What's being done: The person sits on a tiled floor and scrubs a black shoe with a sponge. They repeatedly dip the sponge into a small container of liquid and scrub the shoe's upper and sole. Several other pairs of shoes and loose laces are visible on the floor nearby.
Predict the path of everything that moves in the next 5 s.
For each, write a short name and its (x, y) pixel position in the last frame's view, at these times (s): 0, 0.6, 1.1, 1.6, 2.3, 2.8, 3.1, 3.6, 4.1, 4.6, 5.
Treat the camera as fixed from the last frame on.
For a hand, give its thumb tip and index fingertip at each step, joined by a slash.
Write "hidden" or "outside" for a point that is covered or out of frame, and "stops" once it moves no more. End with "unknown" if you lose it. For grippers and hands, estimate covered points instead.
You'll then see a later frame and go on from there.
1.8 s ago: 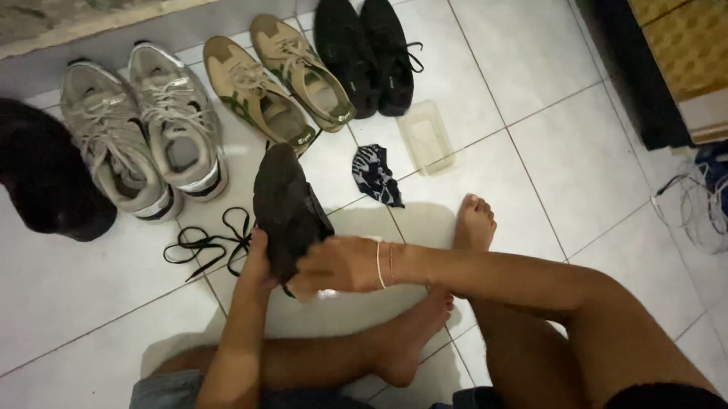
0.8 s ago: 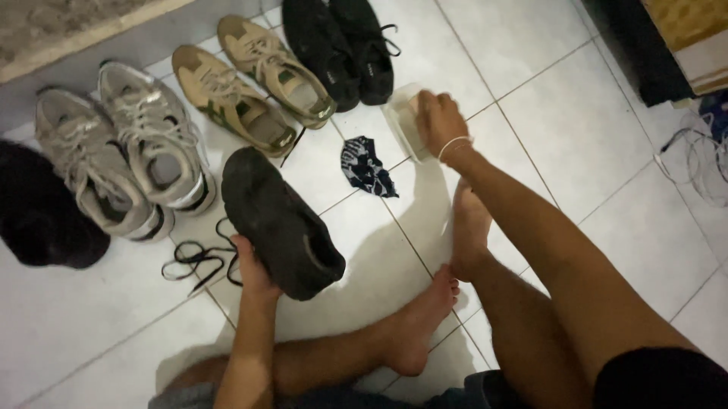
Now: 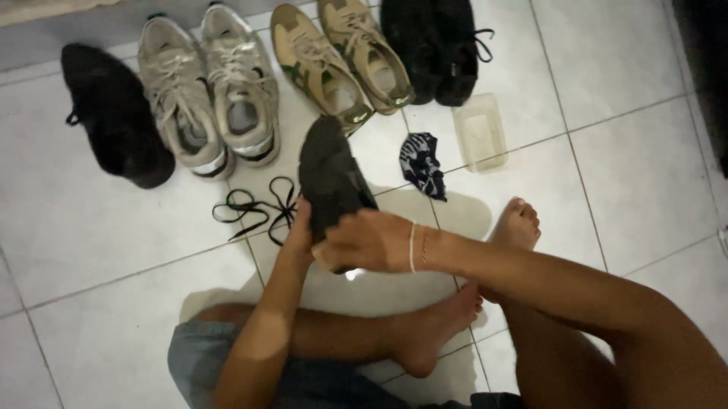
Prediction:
black shoe without laces: (334, 187) (354, 195) (336, 185) (337, 185) (355, 194) (345, 192) (357, 190) (353, 194) (364, 205) stops
small tan scrubbing sponge: (325, 254) (354, 280) (349, 249) (339, 232) (348, 269) (335, 197) (353, 246) (364, 230) (498, 137) (484, 114) (337, 169)
left hand: (294, 186)/(325, 189) (327, 186)/(336, 179) (302, 184)/(329, 179) (305, 179)/(333, 175) (325, 186)/(348, 174) (315, 190)/(338, 180) (332, 192)/(338, 179) (325, 195)/(339, 177) (329, 196)/(348, 178) (329, 199)/(345, 174) (322, 195)/(348, 184)
right hand: (329, 262)/(326, 247) (357, 280)/(352, 275) (361, 256)/(353, 253) (352, 239)/(347, 228) (357, 269)/(349, 266) (346, 207)/(347, 200) (367, 243)/(368, 246) (376, 241)/(368, 224) (496, 150)/(504, 119) (476, 130)/(497, 97) (339, 184)/(337, 167)

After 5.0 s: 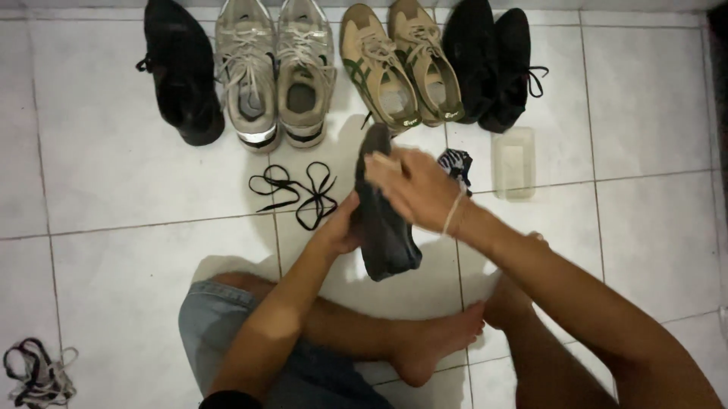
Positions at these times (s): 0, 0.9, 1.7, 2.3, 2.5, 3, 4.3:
black shoe without laces: (384, 210) (381, 209) (378, 212) (381, 214) (390, 213) (392, 206) (360, 195)
small tan scrubbing sponge: (381, 167) (386, 215) (387, 174) (390, 186) (369, 259) (368, 273) (383, 186)
left hand: (351, 194)/(374, 189) (359, 192)/(386, 191) (358, 192)/(386, 202) (361, 193)/(386, 193) (369, 192)/(393, 200) (367, 190)/(388, 187) (338, 172)/(372, 189)
right hand: (381, 181)/(381, 166) (384, 225)/(395, 214) (393, 195)/(388, 177) (397, 210)/(392, 200) (363, 269)/(372, 258) (371, 283)/(365, 275) (383, 204)/(385, 176)

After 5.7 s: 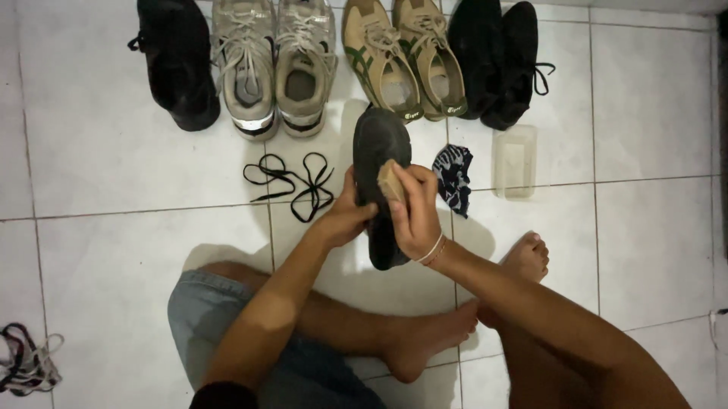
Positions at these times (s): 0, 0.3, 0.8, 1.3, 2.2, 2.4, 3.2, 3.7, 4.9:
black shoe without laces: (379, 184) (398, 201) (382, 167) (379, 172) (387, 181) (386, 182) (376, 177) (377, 177) (382, 186)
small tan scrubbing sponge: (391, 182) (404, 193) (367, 235) (360, 234) (386, 235) (391, 216) (536, 148) (525, 156) (402, 136)
left hand: (382, 206)/(360, 160) (399, 243)/(376, 166) (358, 192)/(363, 166) (368, 186)/(365, 165) (377, 214)/(373, 164) (375, 209)/(369, 165) (373, 190)/(355, 156) (378, 182)/(369, 152) (377, 181)/(373, 155)
right hand: (395, 201)/(393, 163) (405, 211)/(408, 174) (376, 243)/(375, 239) (365, 248)/(368, 244) (393, 243)/(399, 235) (399, 227)/(395, 209) (525, 159)/(545, 148) (517, 169)/(535, 153) (408, 151)/(400, 116)

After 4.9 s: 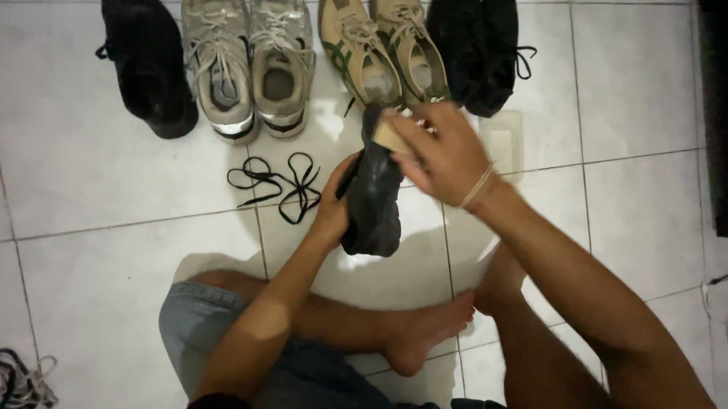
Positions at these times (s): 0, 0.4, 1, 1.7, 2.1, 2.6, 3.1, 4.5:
black shoe without laces: (373, 185) (377, 179) (379, 183) (380, 179) (376, 181) (384, 179) (396, 186) (402, 172)
small tan scrubbing sponge: (391, 134) (393, 159) (390, 156) (383, 194) (394, 172) (394, 159) (429, 151) (388, 183)
left hand: (368, 180)/(363, 154) (363, 185)/(359, 161) (360, 190)/(365, 173) (361, 194)/(364, 175) (362, 214)/(353, 174) (364, 197)/(351, 181) (364, 196)/(367, 169) (360, 207)/(357, 195)
right hand: (398, 150)/(389, 115) (397, 169)/(397, 145) (398, 170)/(396, 144) (387, 211)/(373, 185) (391, 187)/(389, 157) (394, 175)/(386, 149) (413, 143)/(427, 165) (386, 199)/(387, 192)

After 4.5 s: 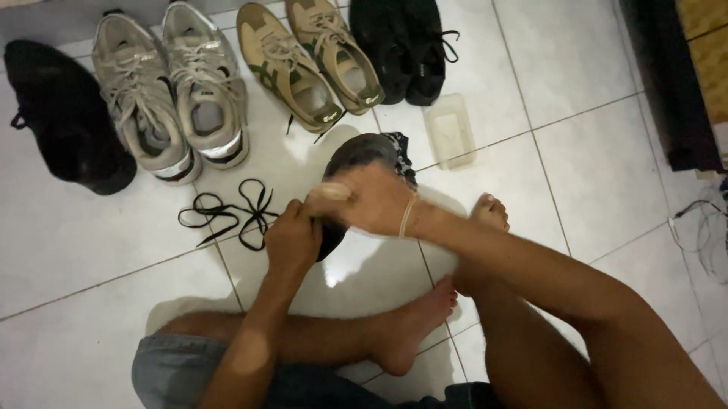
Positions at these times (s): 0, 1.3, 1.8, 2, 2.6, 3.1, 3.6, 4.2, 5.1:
black shoe without laces: (350, 176) (330, 194) (341, 193) (338, 197) (336, 189) (334, 177) (343, 183) (340, 191) (342, 185)
small tan scrubbing sponge: (328, 197) (361, 143) (374, 135) (337, 183) (331, 186) (319, 191) (332, 204) (455, 126) (438, 106)
left hand: (316, 220)/(311, 209) (306, 213)/(299, 192) (311, 216)/(308, 195) (310, 220)/(308, 196) (307, 219)/(304, 192) (302, 219)/(299, 189) (306, 214)/(307, 188) (305, 220)/(308, 191) (303, 216)/(307, 184)
right hand: (328, 213)/(329, 205) (359, 165)/(345, 142) (372, 154)/(361, 133) (322, 193)/(347, 198) (323, 196)/(348, 197) (304, 203)/(306, 197) (339, 224)/(323, 210) (451, 140)/(463, 113) (437, 120)/(438, 86)

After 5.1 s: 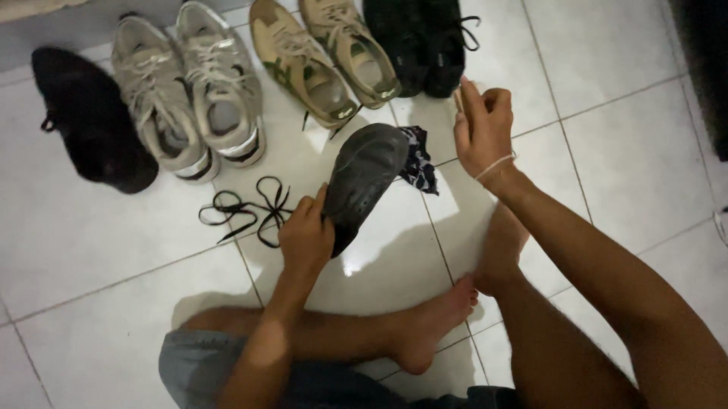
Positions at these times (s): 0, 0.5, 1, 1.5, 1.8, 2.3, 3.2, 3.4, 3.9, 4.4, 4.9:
black shoe without laces: (361, 184) (358, 184) (357, 183) (354, 187) (354, 193) (350, 213) (361, 195) (360, 194) (343, 195) (335, 185) (333, 192)
small tan scrubbing sponge: (461, 100) (400, 126) (394, 115) (383, 121) (344, 182) (363, 179) (370, 184) (390, 147) (367, 158) (359, 165) (423, 121)
left hand: (322, 216)/(326, 183) (322, 212)/(323, 182) (322, 212)/(322, 183) (321, 211)/(321, 183) (322, 209)/(324, 189) (328, 214)/(328, 190) (332, 223)/(333, 193) (329, 221)/(333, 194) (309, 221)/(321, 226) (309, 217)/(325, 216) (312, 215)/(326, 210)
right hand: (459, 115)/(461, 79) (402, 151)/(387, 123) (384, 123)/(414, 140) (387, 146)/(365, 112) (343, 199)/(349, 182) (361, 197)/(352, 183) (377, 190)/(358, 177) (378, 143)/(408, 166) (370, 174)/(364, 139) (366, 180)/(355, 142) (431, 138)/(432, 111)

